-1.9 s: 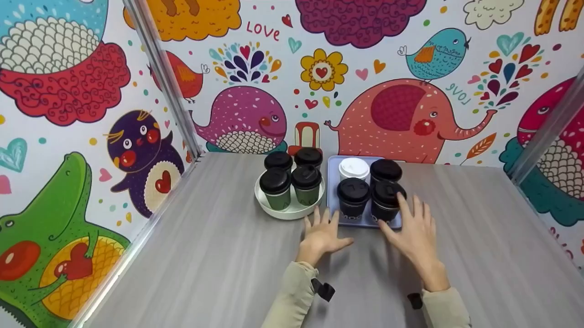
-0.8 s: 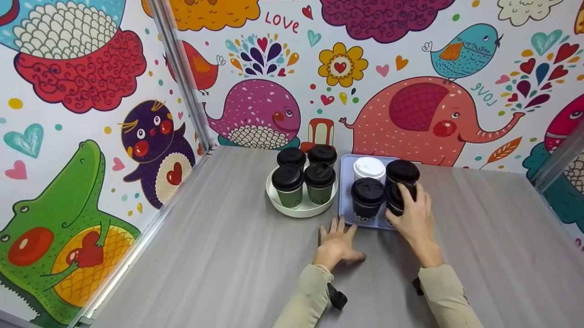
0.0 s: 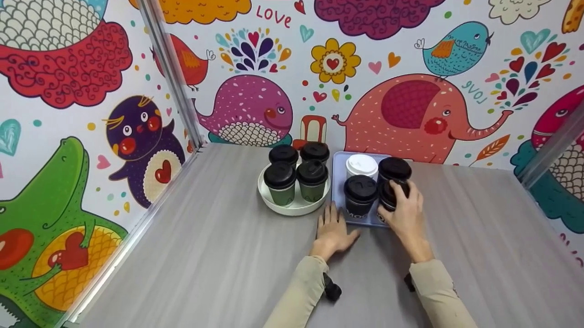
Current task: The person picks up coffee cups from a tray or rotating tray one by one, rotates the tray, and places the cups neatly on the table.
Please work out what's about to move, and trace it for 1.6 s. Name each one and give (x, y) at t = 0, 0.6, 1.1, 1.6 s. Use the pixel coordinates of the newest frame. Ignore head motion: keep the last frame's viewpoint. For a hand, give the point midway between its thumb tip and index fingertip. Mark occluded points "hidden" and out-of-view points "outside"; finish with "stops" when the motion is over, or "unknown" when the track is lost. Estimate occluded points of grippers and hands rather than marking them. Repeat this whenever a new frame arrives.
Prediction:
black coffee cup with black lid: (391, 199) (391, 199) (390, 199) (428, 207)
right hand: (385, 197) (385, 197) (386, 197) (422, 203)

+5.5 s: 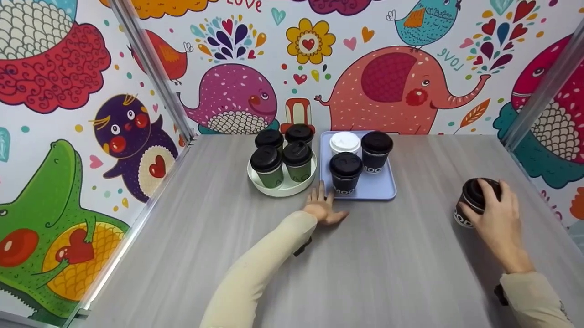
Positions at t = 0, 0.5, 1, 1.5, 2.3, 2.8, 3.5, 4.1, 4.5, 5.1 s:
black coffee cup with black lid: (476, 202) (440, 197) (403, 196) (393, 195) (388, 196) (389, 197) (397, 196) (411, 196) stops
right hand: (469, 197) (433, 194) (396, 194) (387, 192) (382, 193) (382, 193) (391, 192) (407, 192) (409, 191) (358, 181)

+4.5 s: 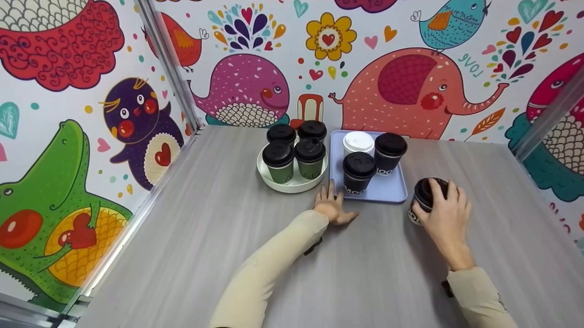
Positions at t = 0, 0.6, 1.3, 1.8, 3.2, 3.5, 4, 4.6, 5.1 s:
black coffee cup with black lid: (358, 173) (358, 173) (356, 173) (356, 173) (360, 177) (361, 179) (361, 183) (363, 187) (364, 191)
right hand: (423, 196) (373, 182) (350, 168) (351, 169) (354, 173) (355, 175) (355, 179) (356, 183) (358, 187)

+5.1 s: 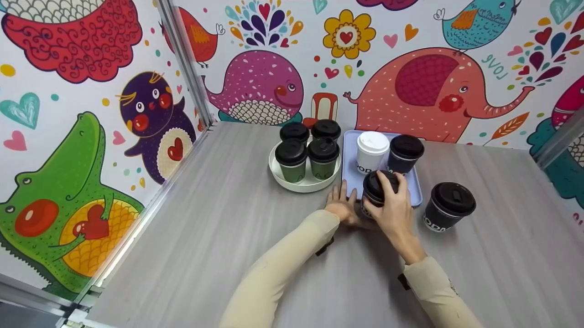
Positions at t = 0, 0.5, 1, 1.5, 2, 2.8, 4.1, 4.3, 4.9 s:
black coffee cup with black lid: (379, 193) (380, 198) (383, 200) (384, 203) (387, 208) (393, 217) (420, 233) (426, 236) (443, 243)
right hand: (372, 189) (373, 193) (376, 197) (376, 199) (379, 204) (385, 213) (414, 228) (420, 231) (436, 236)

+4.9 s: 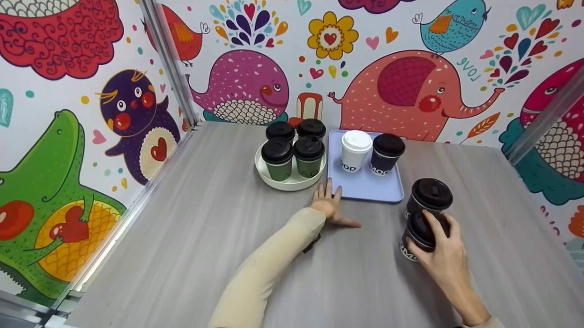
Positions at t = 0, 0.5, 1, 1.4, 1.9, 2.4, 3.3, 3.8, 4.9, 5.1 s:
black coffee cup with black lid: (423, 235) (434, 235) stops
black coffee cup with black lid: (386, 155) (386, 155) (386, 155) (386, 155) (386, 155) (386, 155) (385, 156) (383, 160) (384, 196) (383, 196)
right hand: (417, 229) (429, 230) (430, 231) (414, 221) (364, 186) (382, 154) (381, 152) (378, 157) (379, 193) (378, 193)

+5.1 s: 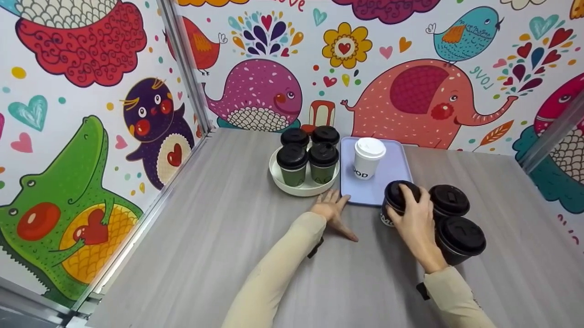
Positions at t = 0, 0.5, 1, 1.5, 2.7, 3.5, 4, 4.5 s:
white coffee cup with white lid: (368, 159) (368, 159) (368, 159) (368, 159) (364, 155) (365, 172) (366, 189) (364, 203)
right hand: (394, 199) (394, 200) (394, 200) (397, 201) (360, 150) (360, 168) (362, 186) (359, 200)

